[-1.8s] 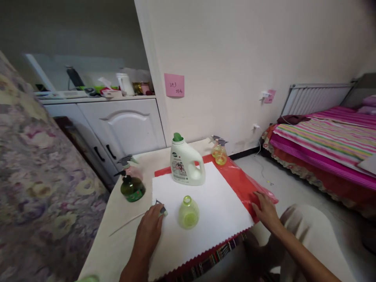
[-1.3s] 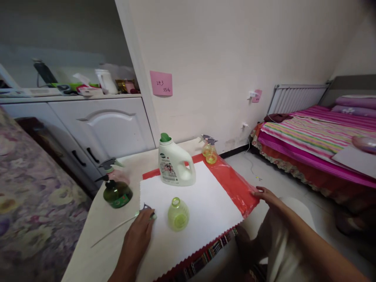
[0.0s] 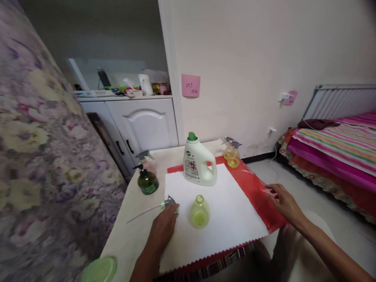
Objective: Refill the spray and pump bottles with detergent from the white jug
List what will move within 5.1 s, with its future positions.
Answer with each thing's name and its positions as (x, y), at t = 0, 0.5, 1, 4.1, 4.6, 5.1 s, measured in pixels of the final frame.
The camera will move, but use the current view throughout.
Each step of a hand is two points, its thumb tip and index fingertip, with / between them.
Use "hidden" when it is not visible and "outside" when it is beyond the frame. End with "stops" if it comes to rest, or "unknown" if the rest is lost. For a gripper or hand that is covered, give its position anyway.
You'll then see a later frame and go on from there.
white detergent jug with green spout: (198, 163) (198, 163) (195, 167) hidden (243, 191) hidden
left hand: (176, 213)/(179, 206) (183, 213)/(189, 206) (184, 212)/(190, 205) (202, 203)/(202, 198) stops
right hand: (267, 194)/(264, 188) (211, 171)/(213, 164) (198, 168)/(204, 169) unknown

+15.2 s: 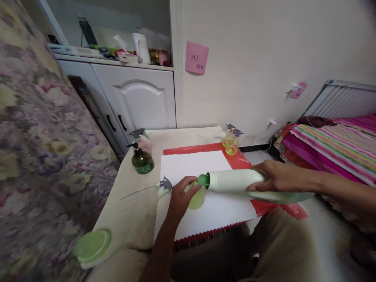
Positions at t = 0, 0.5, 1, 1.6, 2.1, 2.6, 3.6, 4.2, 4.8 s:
white detergent jug with green spout: (247, 182) (250, 182) (200, 150) (191, 148) stops
translucent yellow-green spray bottle: (196, 196) (195, 198) (193, 199) (192, 193) (196, 193) (197, 195) (198, 195) (198, 195) (204, 197)
right hand: (251, 188)/(255, 185) (254, 166)/(271, 175) (220, 136)/(215, 150) (209, 141)/(204, 152) (201, 203)/(200, 182) (192, 211)/(197, 181) (226, 205)/(229, 189) (228, 208)/(224, 194) (198, 212)/(201, 183)

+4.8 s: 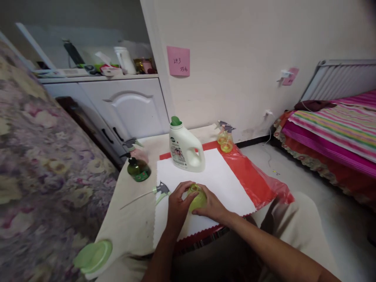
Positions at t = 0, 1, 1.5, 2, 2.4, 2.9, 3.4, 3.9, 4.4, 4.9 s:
translucent yellow-green spray bottle: (197, 199) (212, 195) (211, 195) (217, 195) (221, 202) (220, 205) (221, 205) (223, 206) (226, 202) (232, 204)
grey and green spray trigger head with tube: (162, 189) (162, 189) (161, 191) (156, 174) (158, 183) (188, 185) (203, 202) (204, 204) (203, 198) (208, 191)
left hand: (195, 191)/(195, 184) (163, 201)/(163, 195) (156, 194)/(160, 189) (159, 178)/(156, 175) (176, 179)/(168, 174) (200, 186)/(191, 179) (214, 200)/(204, 192) (218, 201)/(205, 192) (217, 196)/(206, 188) (224, 191)/(214, 182)
right hand: (193, 214)/(194, 184) (214, 206)/(210, 181) (214, 207)/(210, 182) (218, 207)/(214, 183) (224, 215)/(217, 188) (224, 220)/(216, 191) (224, 222)/(217, 191) (225, 219)/(221, 192) (229, 217)/(223, 187) (235, 189)/(222, 193)

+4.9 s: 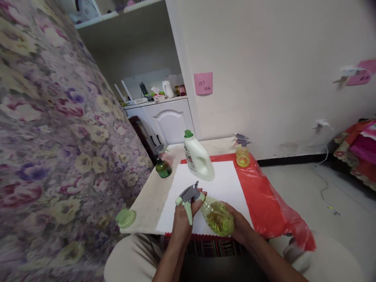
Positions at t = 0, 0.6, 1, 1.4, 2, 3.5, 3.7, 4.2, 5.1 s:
translucent yellow-green spray bottle: (218, 217) (212, 212) (218, 216) (214, 216) (216, 216) (214, 217) (214, 215) (206, 221) (212, 213)
grey and green spray trigger head with tube: (189, 195) (181, 199) (192, 196) (194, 190) (199, 186) (196, 188) (195, 186) (194, 188) (202, 191)
left hand: (203, 200)/(200, 190) (195, 199)/(194, 193) (204, 202)/(202, 194) (201, 198)/(203, 189) (208, 195)/(209, 190) (207, 196)/(210, 193) (205, 193)/(208, 189) (201, 199)/(205, 195) (212, 200)/(210, 196)
right hand: (223, 203)/(213, 203) (222, 202)/(208, 208) (223, 200)/(211, 224) (220, 202)/(210, 223) (220, 204)/(212, 222) (221, 201)/(204, 216) (222, 201)/(204, 214) (212, 231)/(205, 206) (207, 223)/(211, 198)

